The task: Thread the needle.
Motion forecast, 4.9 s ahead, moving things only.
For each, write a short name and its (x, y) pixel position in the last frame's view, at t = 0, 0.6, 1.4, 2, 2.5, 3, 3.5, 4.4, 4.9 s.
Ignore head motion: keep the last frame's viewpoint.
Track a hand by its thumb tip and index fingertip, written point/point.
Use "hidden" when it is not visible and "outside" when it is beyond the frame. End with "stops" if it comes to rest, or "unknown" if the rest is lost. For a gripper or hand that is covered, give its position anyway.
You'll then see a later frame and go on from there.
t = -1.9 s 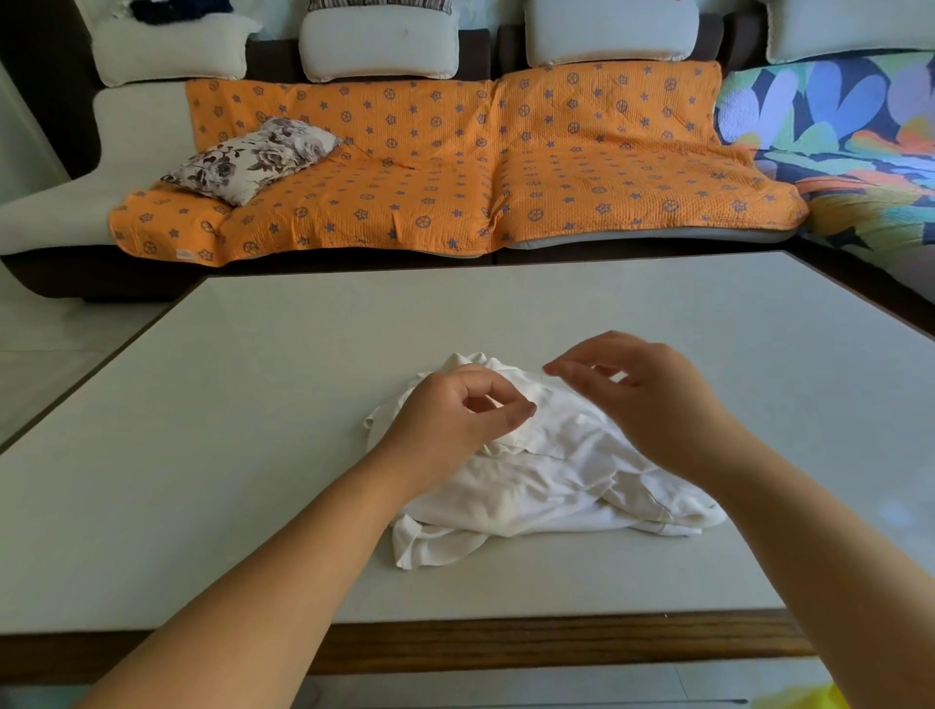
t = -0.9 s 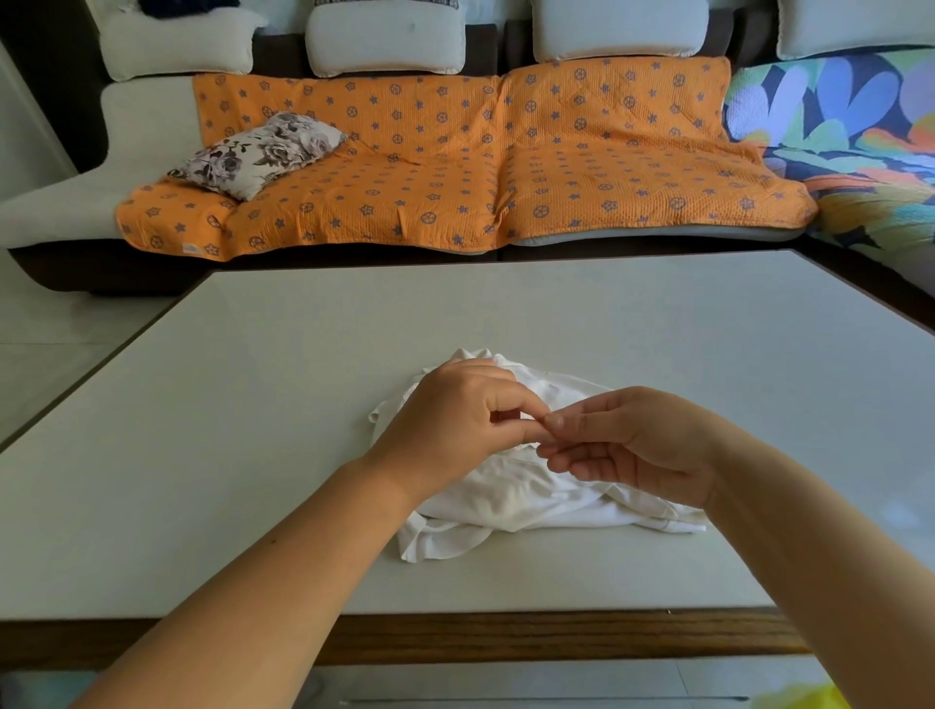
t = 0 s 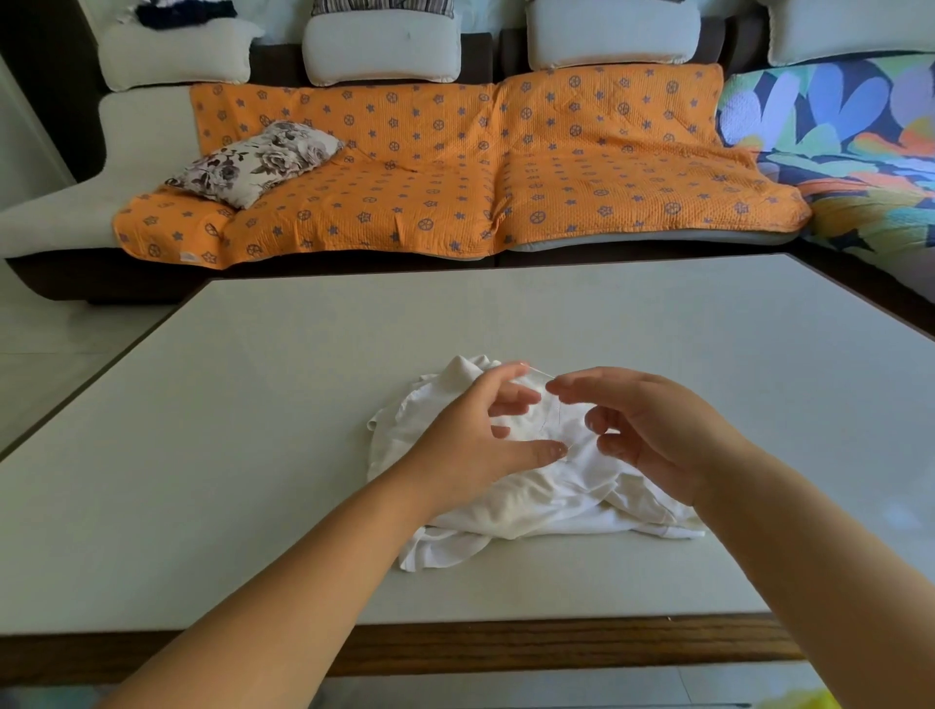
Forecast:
thin silver sewing needle: (538, 373) (560, 334) (665, 304) (647, 321) (566, 342) (576, 340) (614, 323) (695, 316) (710, 323)
white sewing thread: (561, 401) (571, 384) (564, 350) (585, 367) (605, 383) (607, 385) (607, 393) (648, 361) (657, 370)
left hand: (563, 446)/(537, 365) (555, 403)/(564, 401) (450, 367)/(459, 371) (471, 370)/(449, 323) (599, 387)/(615, 388) (599, 395)/(609, 395) (590, 423)/(598, 422) (513, 447)/(522, 453) (479, 443)/(482, 449)
right hand: (559, 394)/(544, 395) (581, 362)/(561, 365) (669, 327)/(666, 330) (655, 341)/(643, 342) (595, 360)/(573, 372) (595, 365)/(578, 365) (613, 357)/(601, 357) (673, 339)/(667, 338) (685, 344)/(687, 339)

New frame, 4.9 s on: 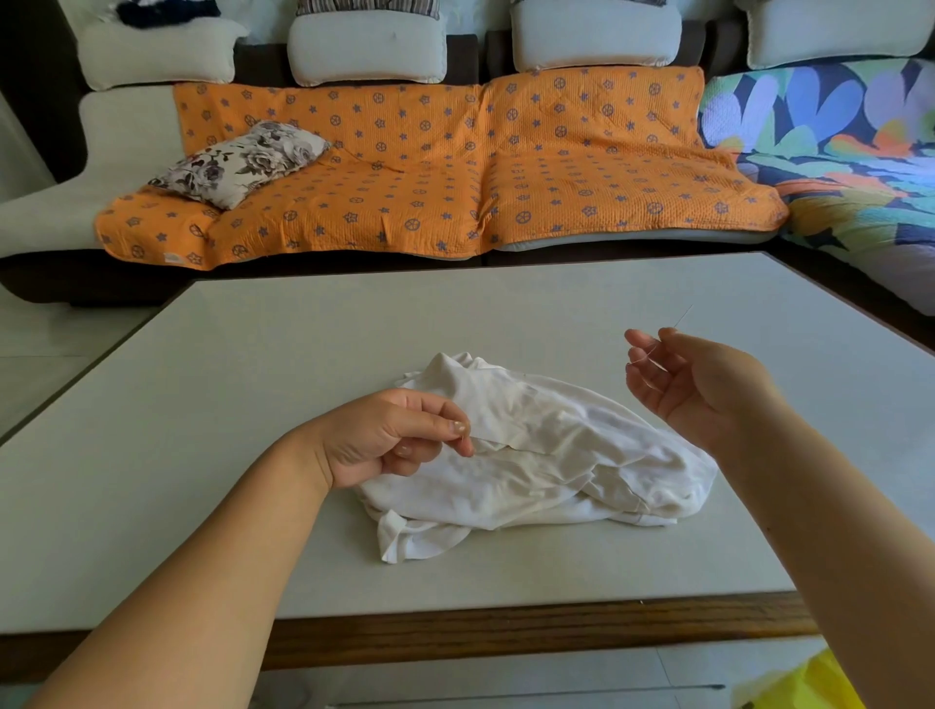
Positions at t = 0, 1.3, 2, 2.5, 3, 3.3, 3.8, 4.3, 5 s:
thin silver sewing needle: (679, 317) (664, 374) hidden hidden hidden hidden hidden hidden hidden
white sewing thread: (628, 363) (551, 416) (429, 411) (486, 436) (524, 412) (534, 407) (465, 437) (487, 453) (508, 401)
left hand: (457, 436)/(461, 441) (433, 429)/(433, 427) (424, 423)/(424, 424) (483, 446)/(489, 454) (473, 430)/(489, 446) (462, 434)/(480, 452) (466, 440)/(480, 459) (488, 449)/(501, 466) (456, 390)/(450, 416)
right hand: (657, 338)/(658, 333) (665, 402)/(657, 407) (667, 398)/(686, 419) (489, 405)/(488, 458) (564, 376)/(583, 416) (597, 370)/(612, 409) (598, 378)/(610, 378) (483, 452)/(492, 489) (558, 399)/(556, 435)

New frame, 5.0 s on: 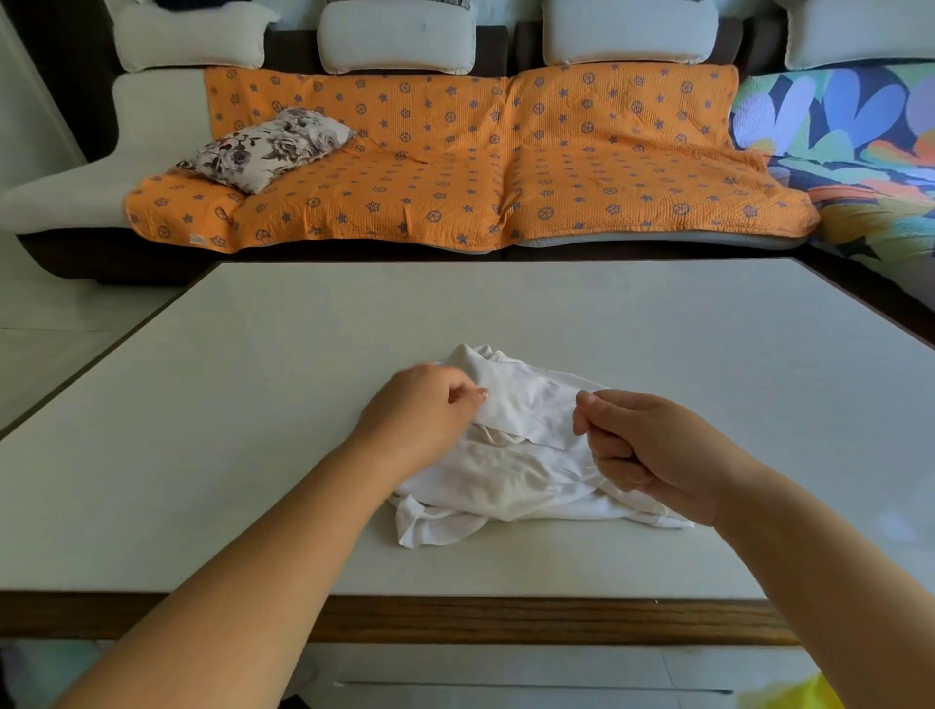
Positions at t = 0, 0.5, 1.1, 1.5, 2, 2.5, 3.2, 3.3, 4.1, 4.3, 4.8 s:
white sewing thread: (533, 395) (573, 394) (569, 407) (581, 420) (580, 436) (577, 449) (576, 454) (571, 445) (577, 450) (592, 427) (586, 413)
left hand: (481, 380)/(473, 407) (565, 395)/(591, 394) (551, 405)/(578, 411) (581, 416)/(599, 439) (580, 439)/(594, 454) (586, 459)/(600, 480) (583, 465)/(594, 493) (581, 465)/(596, 490) (589, 465)/(589, 497) (601, 437)/(609, 445) (586, 418)/(608, 442)
right hand: (584, 395)/(581, 431) (577, 393)/(560, 441) (596, 402)/(578, 409) (596, 429)/(561, 412) (582, 425)/(569, 439) (576, 427)/(567, 438) (609, 388)/(557, 433) (606, 398)/(553, 448) (576, 439)/(561, 455) (587, 429)/(563, 435) (587, 418)/(563, 420)

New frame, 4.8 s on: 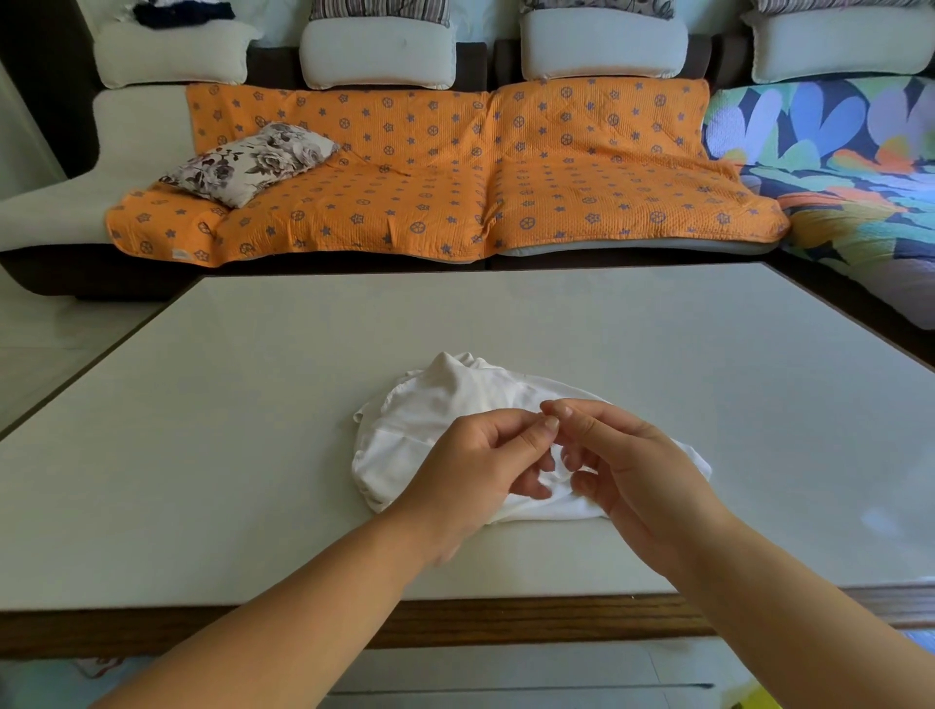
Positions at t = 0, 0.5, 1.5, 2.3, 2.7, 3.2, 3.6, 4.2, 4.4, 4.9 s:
white sewing thread: (557, 415) (608, 416) (598, 440) (565, 432) (561, 430) (563, 432) (561, 431) (563, 437) stops
left hand: (557, 420)/(578, 443) (606, 413)/(642, 464) (586, 438)/(619, 458) (556, 436)/(582, 450) (551, 436)/(579, 450) (553, 436)/(581, 448) (551, 435)/(578, 452) (553, 442)/(578, 452) (558, 438)/(583, 447) (555, 441)/(583, 444)
right hand: (557, 420)/(536, 423) (609, 407)/(589, 408) (616, 444)/(584, 433) (583, 438)/(557, 433) (577, 436)/(551, 434) (576, 436)/(553, 435) (576, 439)/(550, 432) (576, 440)/(553, 439) (578, 441)/(554, 440) (575, 446)/(559, 444)

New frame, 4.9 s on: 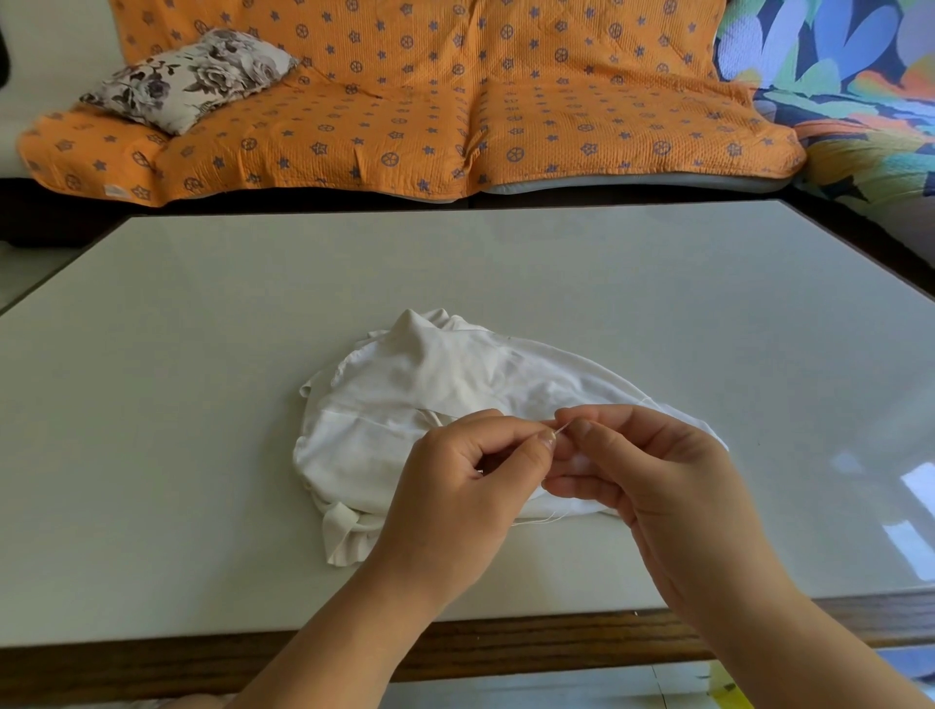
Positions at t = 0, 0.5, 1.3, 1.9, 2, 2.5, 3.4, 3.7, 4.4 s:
left hand: (545, 436)/(582, 439) (533, 428)/(573, 429) (543, 428)/(576, 450) (538, 420)/(565, 412) (545, 424)/(568, 409) (560, 448)/(576, 433) (551, 435)/(564, 452) (546, 437)/(565, 447) (538, 435)/(560, 448)
right hand: (571, 438)/(550, 439) (573, 438)/(538, 407) (569, 422)/(552, 439) (562, 431)/(556, 452) (562, 429)/(562, 453) (562, 439)/(568, 469) (563, 425)/(551, 427) (564, 440)/(523, 433) (551, 442)/(546, 451)

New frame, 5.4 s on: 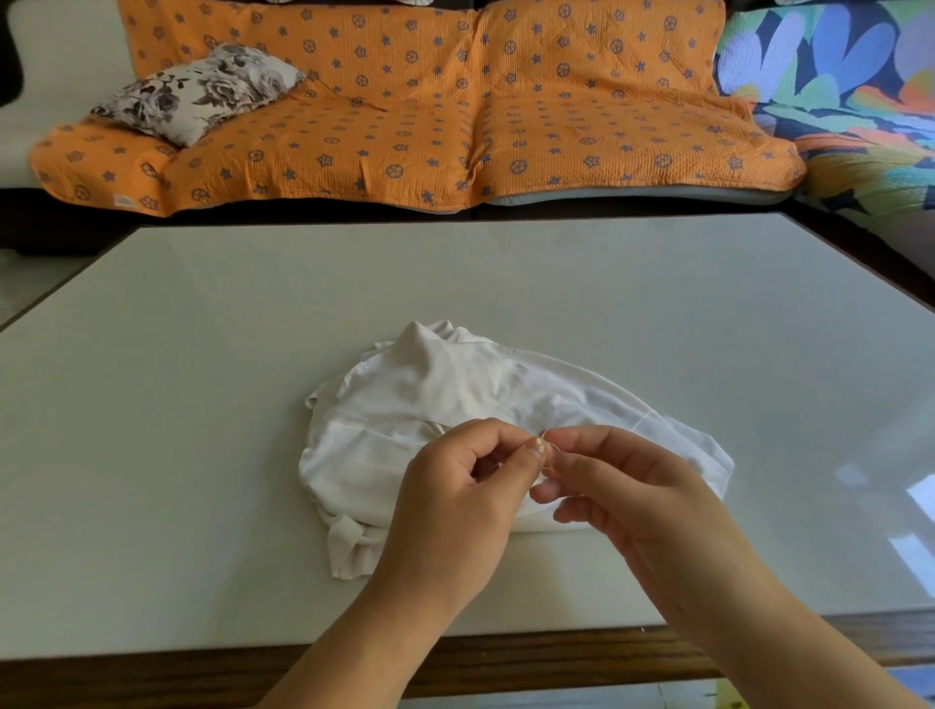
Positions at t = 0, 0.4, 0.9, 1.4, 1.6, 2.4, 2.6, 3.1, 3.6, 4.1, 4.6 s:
white sewing thread: (542, 440) (554, 455) (550, 455) (561, 459) (557, 462) (559, 465) (567, 465) (561, 458) (559, 449) (557, 456) (562, 460)
left hand: (537, 443)/(556, 466) (543, 453)/(553, 476) (542, 451)/(556, 473) (554, 461)/(558, 486) (548, 460)/(553, 492) (563, 474)/(560, 467) (574, 478)/(569, 428) (549, 457)/(557, 449) (545, 450)/(554, 462) (548, 464)/(559, 475) (550, 465)/(574, 462)
right hand: (539, 467)/(535, 452) (565, 460)/(563, 461) (556, 463)/(552, 466) (569, 467)/(575, 471) (557, 478)/(568, 485) (566, 477)/(578, 470) (572, 465)/(599, 461) (572, 461)/(608, 451) (582, 469)/(569, 457) (566, 470)/(556, 450) (578, 466)/(570, 463)

